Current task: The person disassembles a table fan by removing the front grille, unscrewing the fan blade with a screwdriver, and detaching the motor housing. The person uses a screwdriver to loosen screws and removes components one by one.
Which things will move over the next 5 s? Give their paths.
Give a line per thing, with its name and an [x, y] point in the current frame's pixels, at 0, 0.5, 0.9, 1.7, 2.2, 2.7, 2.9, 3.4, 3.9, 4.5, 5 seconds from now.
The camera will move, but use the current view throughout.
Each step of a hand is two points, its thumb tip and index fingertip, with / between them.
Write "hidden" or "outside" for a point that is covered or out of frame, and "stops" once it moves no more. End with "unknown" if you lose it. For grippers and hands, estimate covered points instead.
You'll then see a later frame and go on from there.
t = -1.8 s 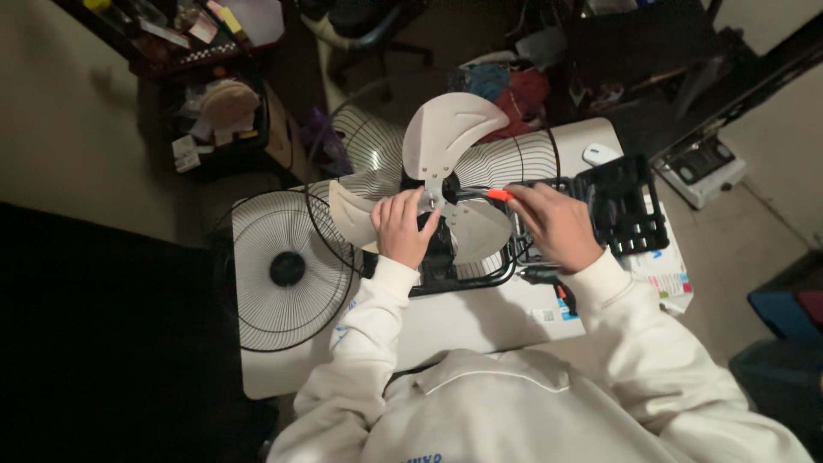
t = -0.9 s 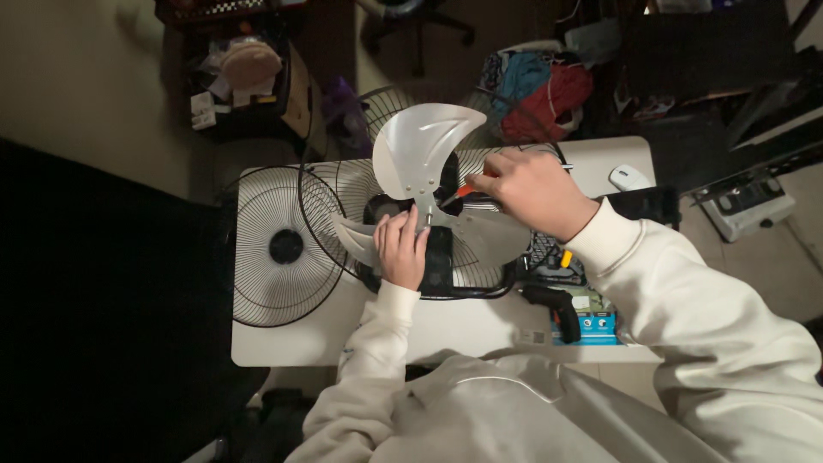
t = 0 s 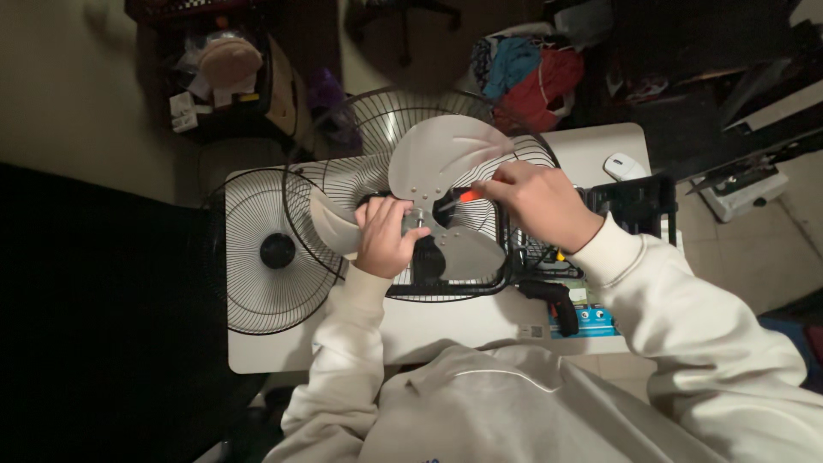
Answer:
right hand: [503, 200]/[476, 187] [501, 214]/[470, 199] [503, 208]/[477, 195] [493, 215]/[474, 202] [492, 208]/[477, 195] [483, 213]/[471, 201] [483, 214]/[471, 204] [478, 203]/[466, 189] [497, 203]/[491, 183] [504, 210]/[497, 192] [506, 215]/[502, 201]

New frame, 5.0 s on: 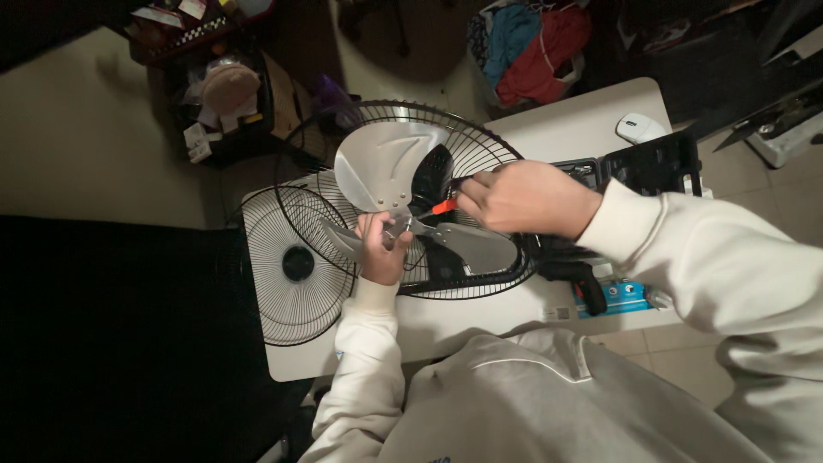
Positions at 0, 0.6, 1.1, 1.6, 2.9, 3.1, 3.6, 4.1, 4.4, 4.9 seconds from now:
orange-handled screwdriver: [446, 206] [444, 208] [441, 203] [442, 203] [438, 205] [438, 205] [484, 168] [490, 162] [504, 168] [493, 161]
right hand: [484, 208]/[478, 195] [477, 204]/[475, 191] [477, 201]/[480, 191] [486, 204]/[478, 190] [462, 207]/[459, 196] [459, 205]/[457, 190] [442, 220]/[442, 209] [440, 220]/[449, 215] [442, 213]/[440, 208] [444, 215]/[450, 210]

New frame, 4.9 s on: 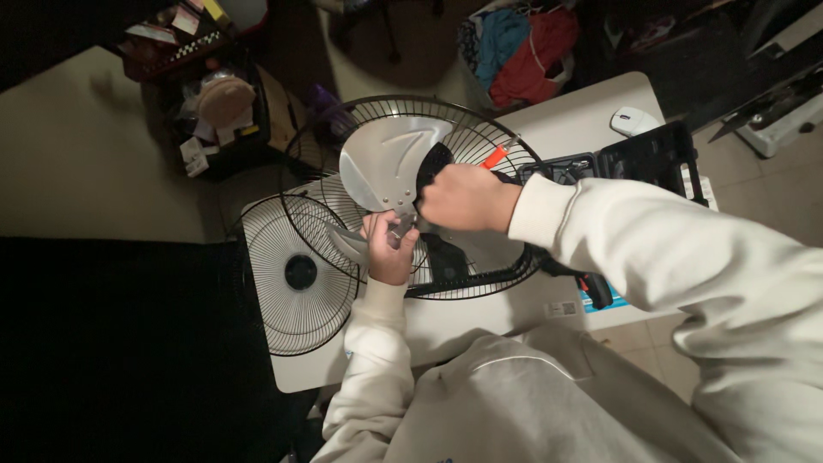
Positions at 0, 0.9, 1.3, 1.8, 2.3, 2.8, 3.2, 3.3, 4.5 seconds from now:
right hand: [445, 214]/[451, 209] [445, 206]/[444, 199] [451, 200]/[453, 190] [457, 198]/[469, 186] [462, 201]/[462, 191] [462, 197]/[468, 189] [465, 202]/[461, 183] [461, 204]/[465, 193] [442, 213]/[444, 209]

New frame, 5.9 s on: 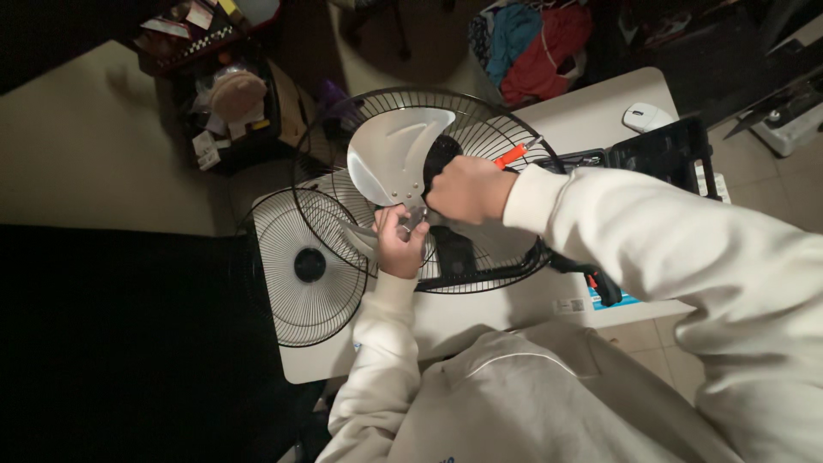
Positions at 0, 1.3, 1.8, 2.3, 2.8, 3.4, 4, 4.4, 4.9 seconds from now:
orange-handled screwdriver: [509, 157] [564, 174] hidden hidden hidden hidden hidden hidden hidden
right hand: [459, 215]/[456, 204] [496, 214]/[480, 188] [482, 212]/[475, 190] [474, 202]/[474, 190] [461, 204]/[473, 195] [467, 207]/[477, 198] [475, 204]/[481, 191] [464, 198]/[476, 178] [468, 204]/[476, 194]

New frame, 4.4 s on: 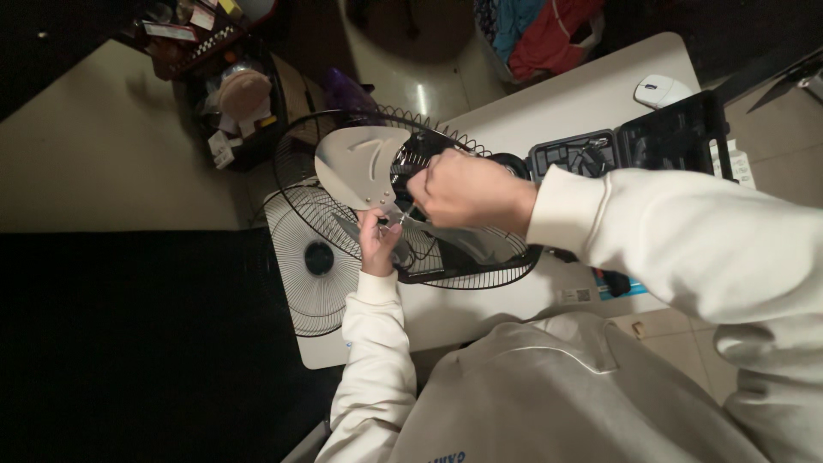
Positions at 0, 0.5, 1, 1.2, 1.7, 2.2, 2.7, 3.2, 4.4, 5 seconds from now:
orange-handled screwdriver: hidden hidden hidden [415, 197] [430, 181] [444, 165] [458, 149] [463, 142] [478, 193] hidden
right hand: [434, 201]/[446, 181] [437, 209]/[446, 198] [441, 202]/[447, 185] [439, 202]/[442, 185] [448, 199]/[449, 187] [433, 206]/[443, 189] [429, 207]/[435, 197] [425, 199]/[433, 192] [435, 197]/[419, 198] [418, 208]/[418, 200]

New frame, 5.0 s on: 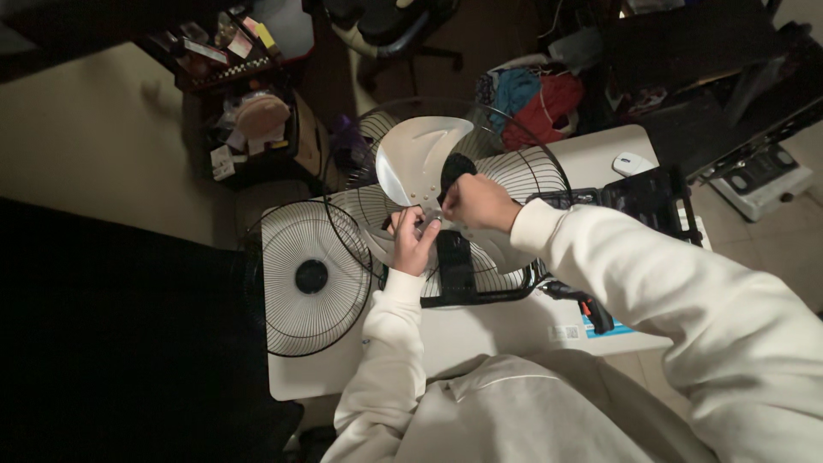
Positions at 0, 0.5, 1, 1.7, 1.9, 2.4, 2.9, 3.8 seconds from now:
orange-handled screwdriver: hidden hidden hidden hidden hidden [514, 288] [528, 310] [548, 342]
silver three-wing fan blade: [433, 213] [435, 214] [433, 216] [433, 216] [433, 216] [433, 216] [433, 216] [455, 222]
left hand: [439, 224]/[427, 215] [442, 224]/[429, 213] [451, 260]/[459, 257] [437, 248]/[453, 241] [435, 264]/[449, 256] [390, 322]/[399, 317] [413, 296]/[407, 281] [423, 243]/[420, 237]
right hand: [449, 216]/[449, 210] [450, 218]/[450, 212] [451, 215]/[451, 210] [456, 215]/[453, 209] [461, 213]/[457, 204] [483, 256]/[475, 248] [435, 340]/[434, 342] [550, 301]/[542, 297]

